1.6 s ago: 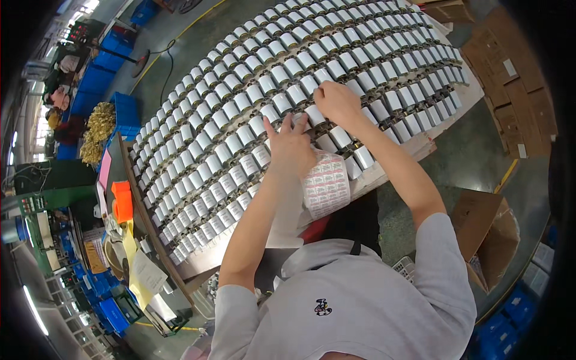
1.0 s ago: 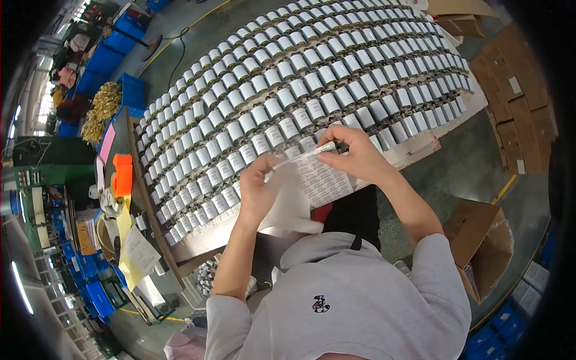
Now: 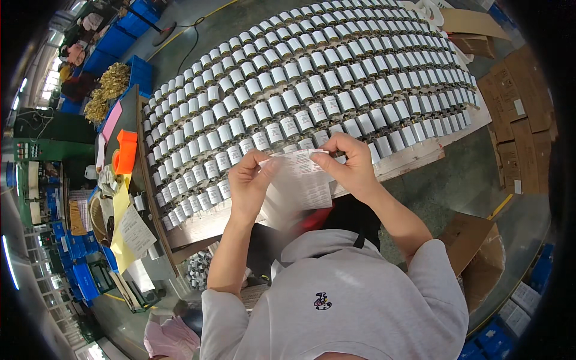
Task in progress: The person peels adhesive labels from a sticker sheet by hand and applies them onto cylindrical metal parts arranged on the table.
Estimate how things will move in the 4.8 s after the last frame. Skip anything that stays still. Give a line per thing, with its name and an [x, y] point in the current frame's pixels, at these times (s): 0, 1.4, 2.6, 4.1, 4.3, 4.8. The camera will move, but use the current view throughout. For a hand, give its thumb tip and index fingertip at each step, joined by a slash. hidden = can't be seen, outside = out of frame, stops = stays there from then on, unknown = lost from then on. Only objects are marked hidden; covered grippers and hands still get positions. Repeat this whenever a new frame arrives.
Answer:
sticker sheet with printed labels: [297, 183] [300, 180] [338, 220] [345, 179] [348, 178] [355, 175]
small printed label: hidden [308, 131] [348, 142] [352, 129] [353, 130] [371, 123]
left hand: [280, 163]/[276, 166] [291, 162]/[293, 156] [328, 206]/[333, 207] [339, 164]/[336, 155] [342, 164]/[339, 156] [350, 157]/[348, 148]
right hand: [318, 156]/[325, 156] [314, 151]/[315, 133] [352, 127]/[351, 124] [358, 105]/[360, 105] [359, 107]/[362, 105] [379, 94]/[382, 84]

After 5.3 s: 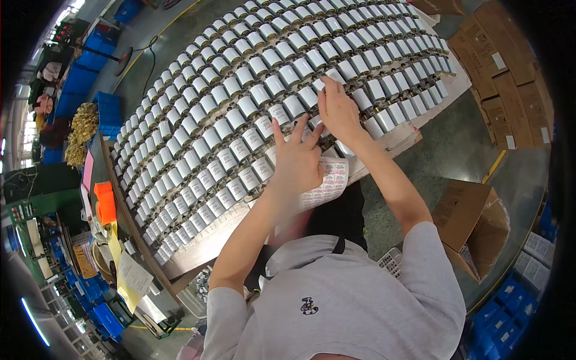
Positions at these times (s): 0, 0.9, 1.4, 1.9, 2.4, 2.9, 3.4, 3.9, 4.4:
sticker sheet with printed labels: [324, 182] [300, 204] [311, 230] [299, 233] [296, 225] [295, 228] [274, 214] [266, 217] [269, 218]
small printed label: hidden hidden [290, 184] [277, 195] hidden hidden hidden hidden hidden
left hand: [317, 163]/[313, 153] [307, 194]/[300, 180] [300, 235]/[299, 224] [284, 236]/[284, 231] [287, 232]/[281, 228] [282, 225]/[279, 211] [248, 216]/[248, 218] [239, 210]/[242, 217] [257, 210]/[258, 205]
right hand: [322, 93]/[325, 80] [311, 187]/[314, 184] [295, 183]/[300, 188] [281, 189]/[287, 192] [280, 188]/[284, 190] [291, 175]/[297, 177] [288, 203]/[289, 198] [284, 199]/[297, 198] [283, 193]/[285, 190]

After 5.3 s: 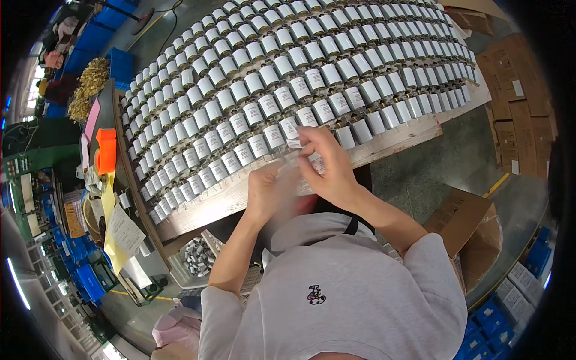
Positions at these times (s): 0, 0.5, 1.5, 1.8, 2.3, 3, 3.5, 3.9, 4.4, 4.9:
sticker sheet with printed labels: [292, 180] [323, 197] [329, 187] [333, 185] [343, 182] [345, 177] [353, 171] [332, 170] [335, 174] [346, 182]
small printed label: [293, 142] [333, 171] [331, 145] [333, 144] [349, 139] hidden hidden hidden hidden hidden
left hand: [298, 172]/[297, 170] [305, 202]/[309, 192] [317, 186]/[315, 177] [321, 183]/[319, 174] [330, 180]/[330, 170] [332, 176]/[332, 165] [341, 167]/[341, 156] [333, 163]/[332, 140] [337, 169]/[338, 125] [333, 179]/[343, 162]
right hand: [303, 156]/[303, 129] [321, 139]/[324, 150] [339, 121]/[340, 117] [338, 126]/[342, 120] [358, 112]/[362, 101] [345, 117]/[350, 99] [368, 117]/[367, 112] [342, 156]/[342, 149] [337, 147]/[339, 138] [376, 126]/[376, 127]

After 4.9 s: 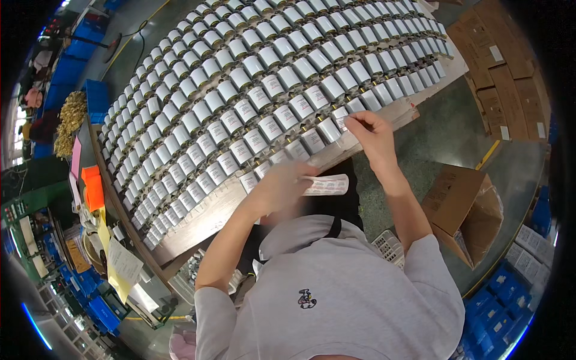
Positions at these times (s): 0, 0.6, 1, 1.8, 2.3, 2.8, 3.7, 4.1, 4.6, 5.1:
sticker sheet with printed labels: [320, 185] [334, 182] [335, 178] [312, 189] [202, 267] [172, 235] [165, 226] [163, 226] [162, 232] [144, 271]
small printed label: [342, 121] [329, 129] [325, 128] hidden hidden hidden hidden hidden hidden hidden
small printed label: hidden hidden hidden hidden hidden hidden [147, 189] [134, 182] [124, 199] [134, 201]
left hand: [307, 184]/[314, 165] [324, 176]/[323, 164] [325, 168]/[323, 154] [298, 183]/[301, 166] [151, 258]/[151, 256] [141, 224]/[151, 232] [141, 211]/[141, 207] [139, 213]/[140, 213] [145, 213]/[150, 227] [128, 265]/[125, 260]
right hand: [343, 123]/[344, 124] [335, 124]/[336, 127] [337, 124]/[338, 123] [309, 156]/[310, 146] [179, 249]/[175, 230] [164, 204]/[171, 199] [155, 194]/[157, 189] [141, 185]/[139, 179] [136, 204]/[119, 185] [121, 192]/[126, 193]

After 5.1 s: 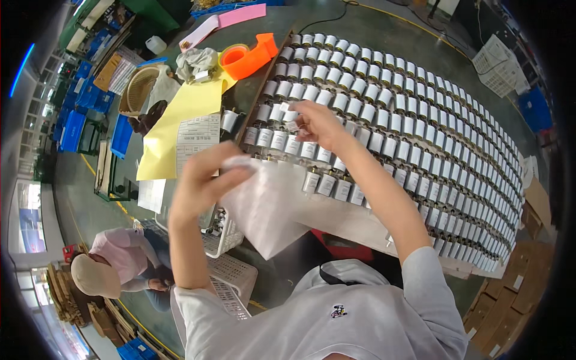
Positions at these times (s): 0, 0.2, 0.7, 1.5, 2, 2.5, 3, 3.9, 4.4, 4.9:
sticker sheet with printed labels: [264, 205] [266, 184] [277, 180] [281, 179] [282, 182] [288, 179] [289, 185] [288, 180] [285, 178] [291, 182]
small printed label: [292, 126] [283, 125] [279, 121] [292, 120] [289, 125] [297, 117] [293, 114] stops
small printed label: [284, 107] [272, 110] [263, 113] stops
left hand: [248, 176]/[247, 167] [260, 157]/[262, 151] [265, 141]/[266, 134] [272, 136]/[271, 131] [276, 139]/[277, 133] [279, 137]/[279, 130] [291, 142]/[291, 134] [280, 142]/[284, 130] [289, 146]/[292, 141] [299, 142]/[298, 140]
right hand: [295, 106]/[292, 110] [279, 107]/[276, 111] [275, 109]/[271, 112] [296, 95]/[292, 99] [296, 98]/[295, 101] [313, 93]/[316, 93] [306, 93]/[310, 95] [291, 132]/[293, 131] [316, 114]/[314, 121] [311, 118]/[311, 125]

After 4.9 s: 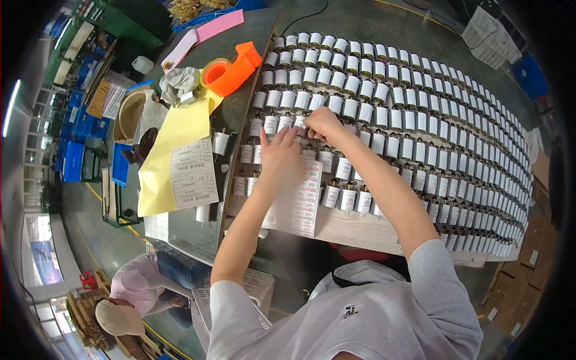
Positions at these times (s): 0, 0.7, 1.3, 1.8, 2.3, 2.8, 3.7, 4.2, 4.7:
sticker sheet with printed labels: [293, 196] [293, 196] [307, 204] [321, 208] [324, 205] [322, 203] [312, 210] [306, 200] [312, 198]
small printed label: hidden hidden hidden hidden hidden [353, 151] [347, 141] [325, 144] [323, 141]
left hand: [296, 153]/[295, 151] [301, 153]/[298, 147] [295, 168]/[292, 170] [300, 164]/[281, 180] [315, 167]/[316, 160] [314, 163]/[315, 157] [308, 182]/[306, 177] [304, 164]/[304, 161] [312, 158]/[311, 153]
right hand: [306, 124]/[307, 132] [330, 113]/[332, 120] [335, 171]/[333, 163] [351, 172]/[359, 180] [358, 166]/[366, 172] [363, 156]/[365, 152] [350, 125]/[350, 117] [326, 122]/[322, 130] [333, 113]/[332, 121]

